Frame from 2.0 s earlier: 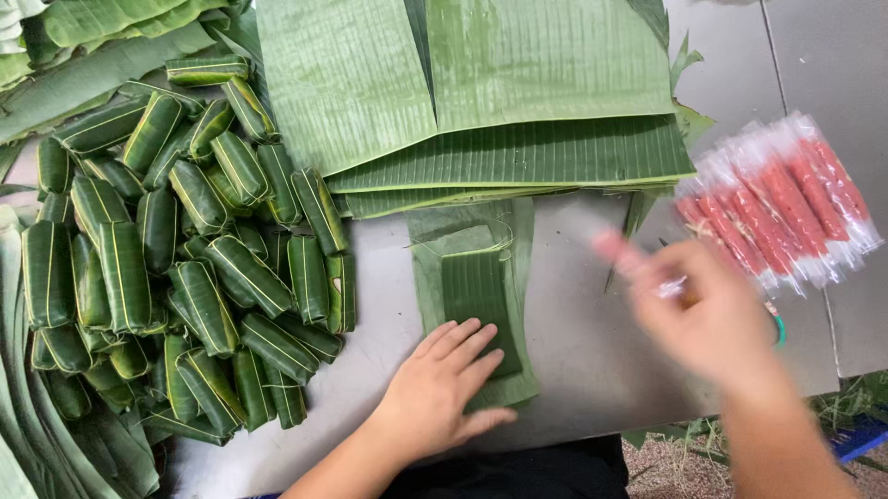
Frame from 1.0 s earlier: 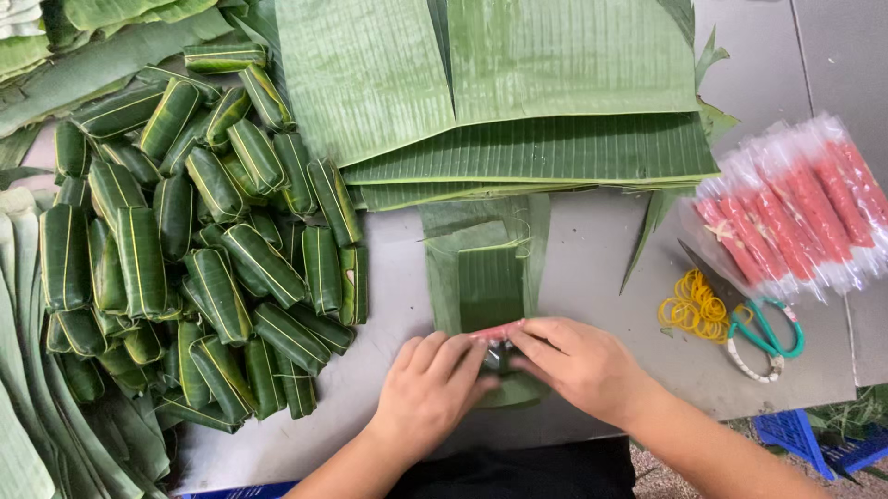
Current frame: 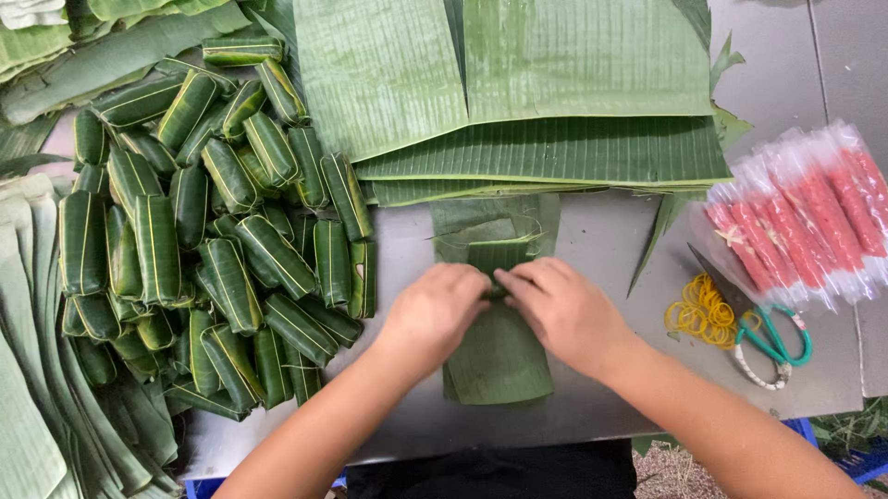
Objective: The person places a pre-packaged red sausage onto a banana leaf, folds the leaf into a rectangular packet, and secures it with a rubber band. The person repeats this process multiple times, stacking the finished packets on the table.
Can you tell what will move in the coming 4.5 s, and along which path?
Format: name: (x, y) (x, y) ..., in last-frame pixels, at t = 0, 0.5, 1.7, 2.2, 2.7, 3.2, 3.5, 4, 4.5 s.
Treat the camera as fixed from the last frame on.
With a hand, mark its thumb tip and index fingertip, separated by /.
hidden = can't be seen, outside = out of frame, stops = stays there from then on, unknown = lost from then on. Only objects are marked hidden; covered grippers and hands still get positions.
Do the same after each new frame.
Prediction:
small dark banana leaf pieces: (497, 266) (474, 267) (497, 327) hidden hidden hidden hidden hidden hidden
banana leaf wrapper packet: (495, 326) (495, 326) (495, 318) (493, 325) (495, 298) (487, 270) (480, 247) (489, 344) (494, 383)
left hand: (481, 305)/(483, 286) (490, 417)/(491, 382) (471, 336)/(474, 328) (488, 346)/(489, 319) (482, 323)/(483, 294) (475, 292)/(470, 266) (473, 276)/(461, 227) (497, 378)/(511, 322) (502, 380)/(515, 331)
right hand: (517, 305)/(500, 274) (505, 289)/(492, 261) (519, 335)/(520, 313) (512, 346)/(504, 314) (506, 314)/(501, 282) (508, 288)/(498, 253) (498, 268)/(491, 232) (522, 354)/(513, 283) (496, 435)/(496, 332)

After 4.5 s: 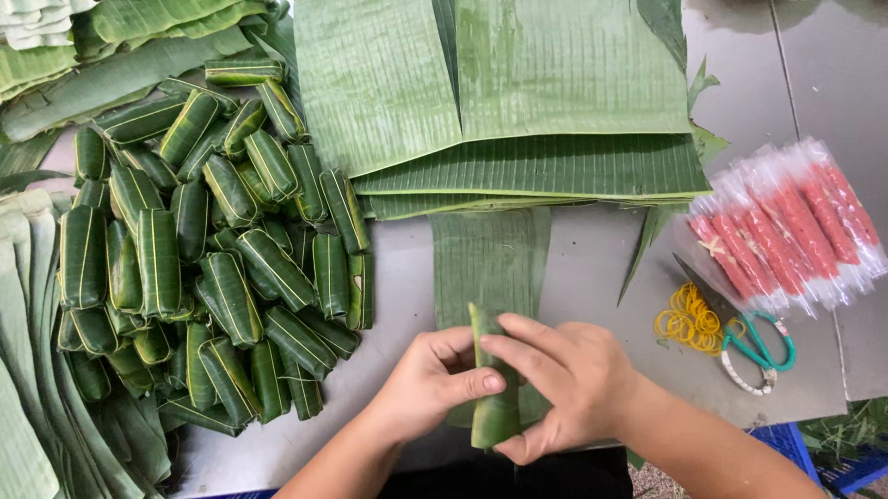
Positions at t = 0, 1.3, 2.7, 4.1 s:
banana leaf wrapper packet: (493, 381) (495, 367) (517, 389) (463, 331)
left hand: (499, 382)/(511, 335) (499, 396)/(517, 328) (517, 453)/(505, 326) (472, 391)/(451, 286)
right hand: (494, 436)/(493, 335) (501, 417)/(494, 372) (695, 309)/(701, 301) (492, 390)/(510, 394)

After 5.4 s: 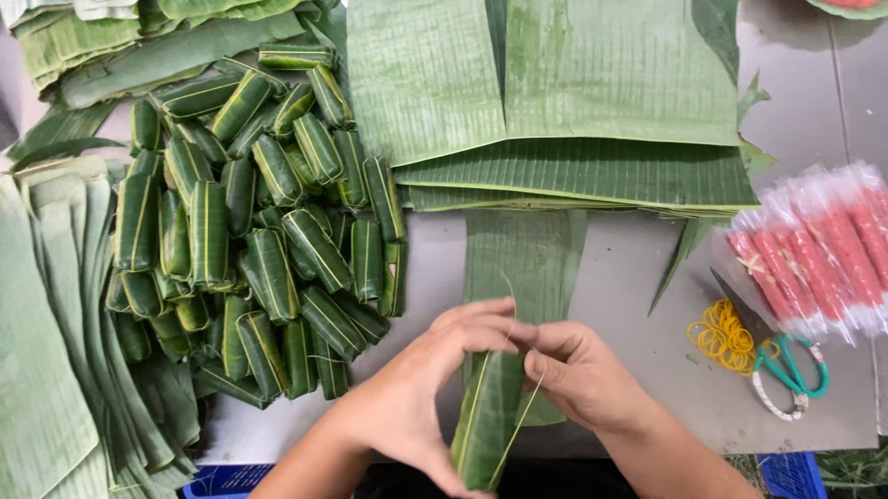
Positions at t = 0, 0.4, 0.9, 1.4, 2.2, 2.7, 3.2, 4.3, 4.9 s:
banana leaf wrapper packet: (488, 413) (247, 267) (244, 259) stops
pale banana leaf sheet: (606, 71) (606, 71) (605, 89) (630, 133) (617, 139) (654, 107) (651, 115) (665, 164) (601, 246)
torn pale banana leaf piece: hidden hidden hidden (406, 182) (369, 219) (255, 262) (44, 341) stops
torn pale banana leaf piece: hidden hidden hidden hidden hidden hidden hidden (218, 201) (447, 190)
left hand: (486, 497)/(504, 348) (297, 324)/(278, 252) (363, 279)/(422, 244) (403, 256)/(423, 253) (376, 254)/(377, 254) unknown
right hand: (528, 361)/(492, 347) (488, 167)/(482, 146) (554, 173)/(528, 158) (556, 283)/(533, 268) (555, 274)/(537, 252) (732, 180)/(725, 178) (652, 204)/(651, 181) (621, 274)/(610, 253) (573, 302)/(556, 268)

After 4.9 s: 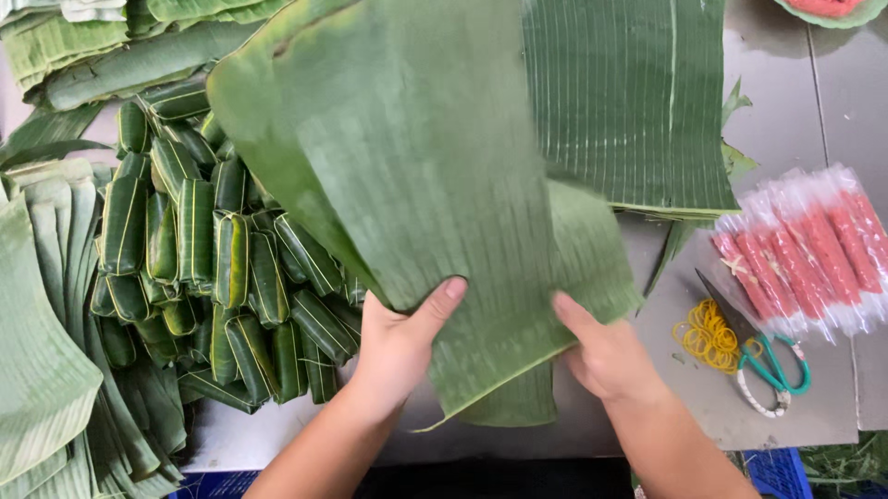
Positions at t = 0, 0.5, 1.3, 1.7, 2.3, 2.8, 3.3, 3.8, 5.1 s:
pale banana leaf sheet: (590, 249) (728, 174) (412, 232) (446, 286) (501, 284) (537, 389) (534, 397) (557, 435) (504, 309)
torn pale banana leaf piece: (437, 194) (52, 378) (182, 342) stops
left hand: (447, 284)/(439, 253) (26, 367)/(59, 330) (369, 255)/(427, 227) (395, 255)/(406, 231) (492, 365)/(496, 319) (511, 334)/(539, 346) (554, 371)/(560, 366) (574, 405)/(543, 405) (517, 390)/(530, 362)
right hand: (563, 305)/(546, 271) (809, 288)/(795, 322) (500, 346)/(470, 365) (537, 368)/(542, 395) (643, 453)/(610, 418) (567, 377)/(559, 344) (551, 358)/(577, 352) (575, 361)/(597, 358) (733, 287)/(753, 275)

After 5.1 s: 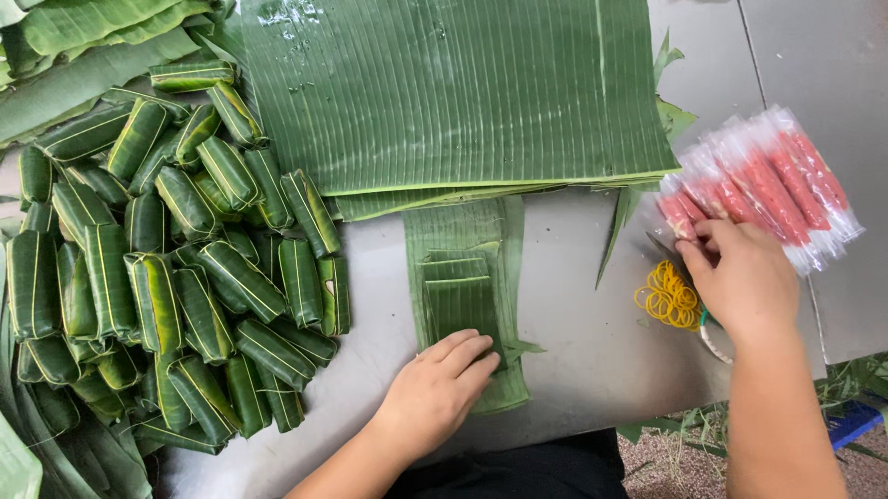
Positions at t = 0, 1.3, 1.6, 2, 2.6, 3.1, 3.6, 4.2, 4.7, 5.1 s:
pale banana leaf sheet: (459, 305) (458, 303) (458, 304) (456, 311) (462, 310) (460, 297) (450, 283) (457, 335) (463, 316) (464, 314)
red sausage in clear plastic: (698, 211) (700, 201) (695, 221) (468, 342) (468, 342) hidden hidden hidden hidden hidden
left hand: (482, 386)/(491, 356) (486, 380)/(497, 354) (504, 390)/(502, 356) (434, 337)/(446, 328) (455, 371)/(448, 350) (453, 346)/(453, 322) (446, 349)/(453, 322) (459, 422)/(468, 389) (454, 317)/(442, 307) (463, 342)/(453, 319)
right hand: (682, 247)/(699, 233) (695, 217)/(714, 210) (678, 224)/(690, 218) (508, 352)/(504, 355) (488, 364)/(488, 340) (483, 348)/(471, 318) (490, 317)/(465, 287) (488, 376)/(475, 336) (480, 349)/(469, 317) (478, 340)/(472, 311)

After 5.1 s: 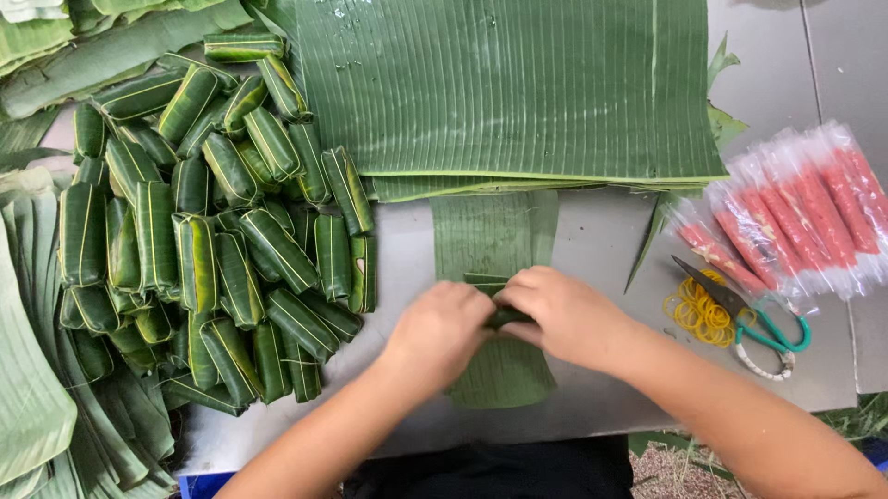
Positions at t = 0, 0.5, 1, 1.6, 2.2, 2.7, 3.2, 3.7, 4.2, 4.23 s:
banana leaf wrapper packet: (495, 263) (494, 289) (493, 255) (482, 221) (481, 345) (514, 345) (516, 386) (507, 350) (541, 382) (543, 386)
left hand: (494, 329)/(487, 305) (485, 299)/(483, 282) (481, 267)/(476, 248) (461, 243)/(464, 202) (477, 348)/(489, 307) (505, 416)/(493, 281) (507, 395)/(530, 328) (510, 380)/(520, 313) (519, 411)/(544, 339) (523, 425)/(547, 341)
right hand: (508, 330)/(504, 300) (502, 313)/(497, 280) (502, 279)/(492, 250) (489, 245)/(483, 204) (516, 382)/(510, 297) (514, 405)/(513, 317) (510, 400)/(498, 369) (514, 390)/(506, 347) (556, 364)/(535, 348) (558, 361)/(539, 348)

